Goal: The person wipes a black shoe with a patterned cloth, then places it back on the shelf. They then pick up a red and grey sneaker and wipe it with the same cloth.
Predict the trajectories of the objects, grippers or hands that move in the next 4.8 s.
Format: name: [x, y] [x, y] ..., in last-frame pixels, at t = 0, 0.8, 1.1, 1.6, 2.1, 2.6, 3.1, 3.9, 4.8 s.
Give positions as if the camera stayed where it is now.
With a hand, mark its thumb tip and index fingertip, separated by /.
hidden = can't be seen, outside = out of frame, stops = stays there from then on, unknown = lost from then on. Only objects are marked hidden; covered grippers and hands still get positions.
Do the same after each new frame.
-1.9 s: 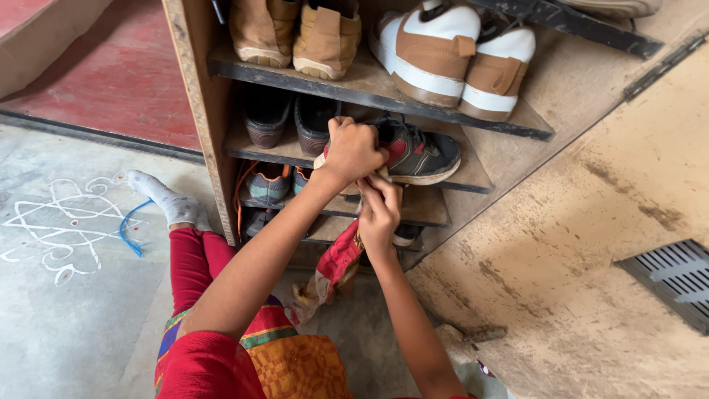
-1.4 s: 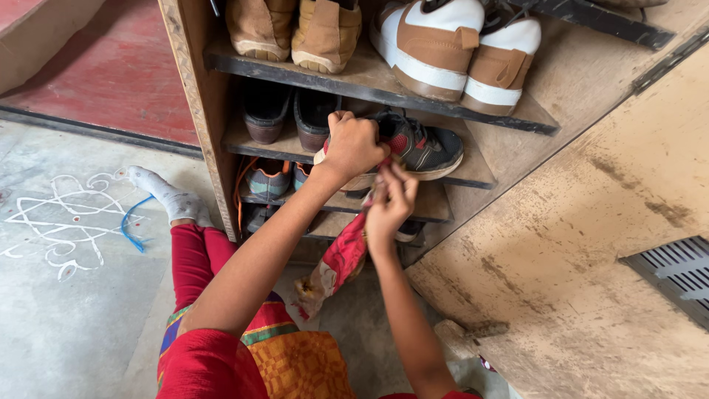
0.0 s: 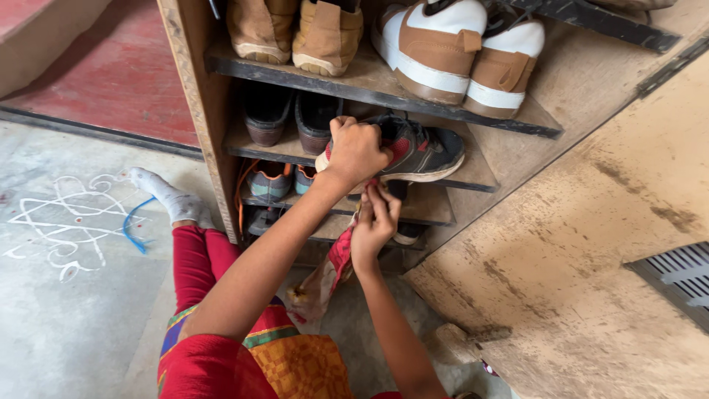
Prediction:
red floral patterned cloth: [335, 257] [325, 260] [341, 252] [342, 254] [368, 258] [370, 253] [359, 259] [374, 255] [376, 255]
right hand: [369, 195]/[373, 182] [346, 204]/[346, 191] [407, 179]/[414, 165] [380, 190]/[381, 176] [430, 180]/[432, 160] [436, 169]/[438, 153] [399, 187]/[400, 168] [423, 160]/[423, 141] [436, 168]/[433, 147]

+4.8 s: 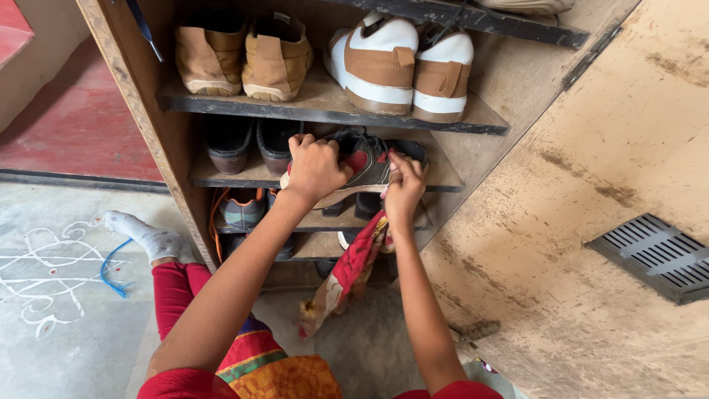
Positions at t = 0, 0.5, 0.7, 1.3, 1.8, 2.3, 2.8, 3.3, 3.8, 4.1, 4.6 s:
black, grey and red sneaker: [359, 166] [357, 164] [364, 169] [368, 168] [366, 170] [371, 172] [371, 170] stops
red floral patterned cloth: [350, 264] [348, 260] [357, 262] [355, 267] [364, 263] [348, 271] [355, 280] [374, 264] [368, 264] [378, 263] [386, 260]
left hand: [343, 166]/[330, 158] [368, 179]/[348, 158] [372, 185]/[358, 163] [376, 177]/[358, 160] [374, 179]/[356, 164] [375, 174]/[358, 162] [376, 176]/[357, 162] [377, 173]/[357, 162] [374, 172]/[384, 156] [387, 181]/[397, 144] [378, 193]/[399, 158]
right hand: [397, 171]/[391, 152] [387, 178]/[384, 163] [403, 194]/[398, 181] [389, 213]/[386, 194] [413, 187]/[408, 168] [376, 217]/[371, 202] [385, 209]/[382, 188] [441, 200]/[443, 183] [402, 210]/[401, 196] [444, 182]/[444, 173] [442, 201]/[441, 195]

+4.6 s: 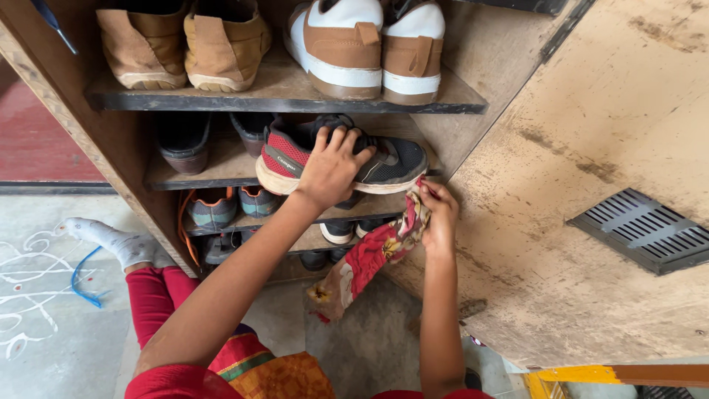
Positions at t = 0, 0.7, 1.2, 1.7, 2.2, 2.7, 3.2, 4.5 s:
red floral patterned cloth: [368, 253] [370, 261] [353, 269] [368, 256] [362, 260] [362, 264] [365, 260] [367, 257]
left hand: [353, 184]/[372, 146] [362, 187]/[372, 162] [362, 179]/[362, 154] [368, 178]/[368, 154] [368, 176]/[368, 152] [368, 180]/[368, 155] [366, 179]/[367, 155] [360, 180]/[362, 156]
right hand: [422, 188]/[421, 181] [441, 190]/[445, 182] [381, 206]/[387, 186] [428, 189]/[433, 165] [399, 202]/[400, 187] [405, 203]/[409, 183] [429, 184]/[432, 170] [417, 190]/[407, 180]

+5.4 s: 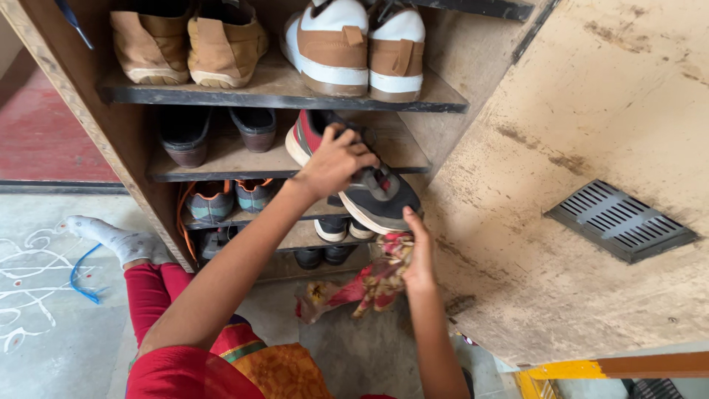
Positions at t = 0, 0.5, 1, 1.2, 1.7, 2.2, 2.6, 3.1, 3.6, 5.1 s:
black, grey and red sneaker: [357, 172] [350, 159] [351, 153] [347, 159] [347, 158] [352, 158] stops
red floral patterned cloth: [369, 283] [324, 275] [375, 251] [373, 241] [359, 241] [351, 245] [350, 244] [361, 244] [360, 248] [351, 251]
left hand: [351, 172]/[375, 163] [356, 172]/[346, 159] [357, 160]/[348, 153] [354, 157]/[355, 143] [350, 162]/[352, 156] [349, 164]/[349, 159] stops
right hand: [409, 209]/[398, 208] [361, 195]/[363, 191] [429, 184]/[434, 161] [375, 171]/[367, 160] [372, 190]/[360, 189] [376, 191]/[366, 187] [354, 189]/[348, 185] [376, 175]/[371, 167] [371, 182]/[367, 174] [364, 216]/[349, 208]

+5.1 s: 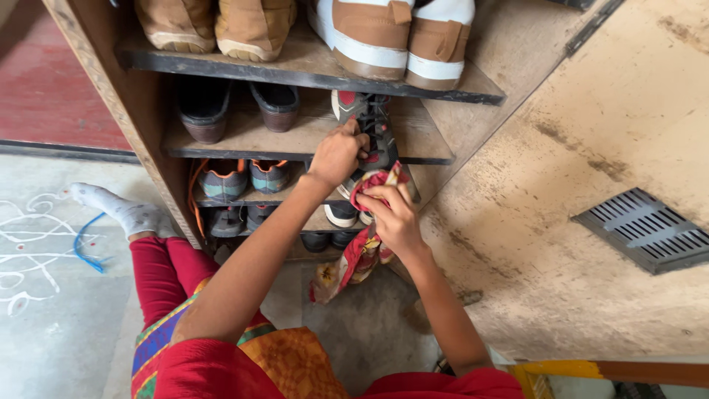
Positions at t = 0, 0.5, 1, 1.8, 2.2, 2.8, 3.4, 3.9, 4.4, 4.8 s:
red floral patterned cloth: [361, 242] [383, 234] [371, 240] [362, 238] [364, 236] [364, 233] [365, 238] [372, 246] [359, 234] [373, 234]
right hand: [376, 207]/[362, 198] [416, 154]/[411, 150] [401, 181]/[397, 172] [410, 169]/[396, 158] [397, 155]/[387, 140] [398, 143]/[394, 133] [403, 180]/[398, 167] [408, 191]/[401, 184] [391, 174]/[390, 159] [409, 179]/[412, 165]

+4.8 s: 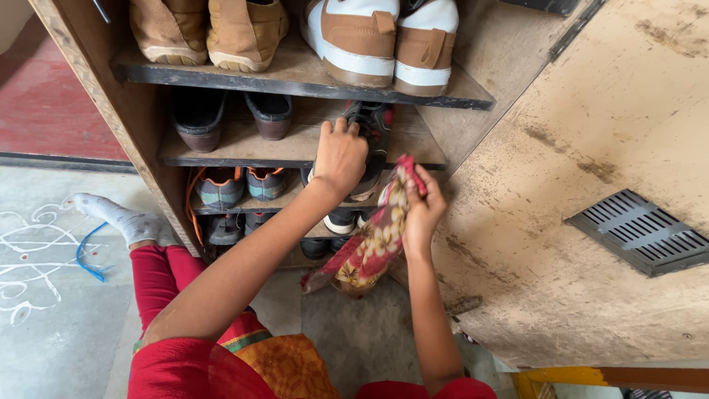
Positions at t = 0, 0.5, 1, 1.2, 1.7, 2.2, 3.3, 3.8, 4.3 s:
black, grey and red sneaker: [364, 151] [362, 151] [353, 152] [341, 150] stops
red floral patterned cloth: [372, 239] [347, 262] [359, 240] [340, 241] [342, 220] [336, 223] [346, 224] [354, 215] [349, 213]
left hand: [355, 156]/[353, 152] [358, 155]/[350, 153] [346, 158]/[336, 153] [327, 155]/[319, 151] [339, 154]/[321, 146] [336, 161]/[319, 154] stops
right hand: [407, 184]/[410, 170] [364, 212]/[363, 198] [395, 162]/[396, 147] [358, 189]/[367, 163] [377, 163]/[375, 148] [380, 180]/[370, 163] [372, 155]/[358, 132] [393, 152]/[389, 136] [387, 157]/[382, 137]

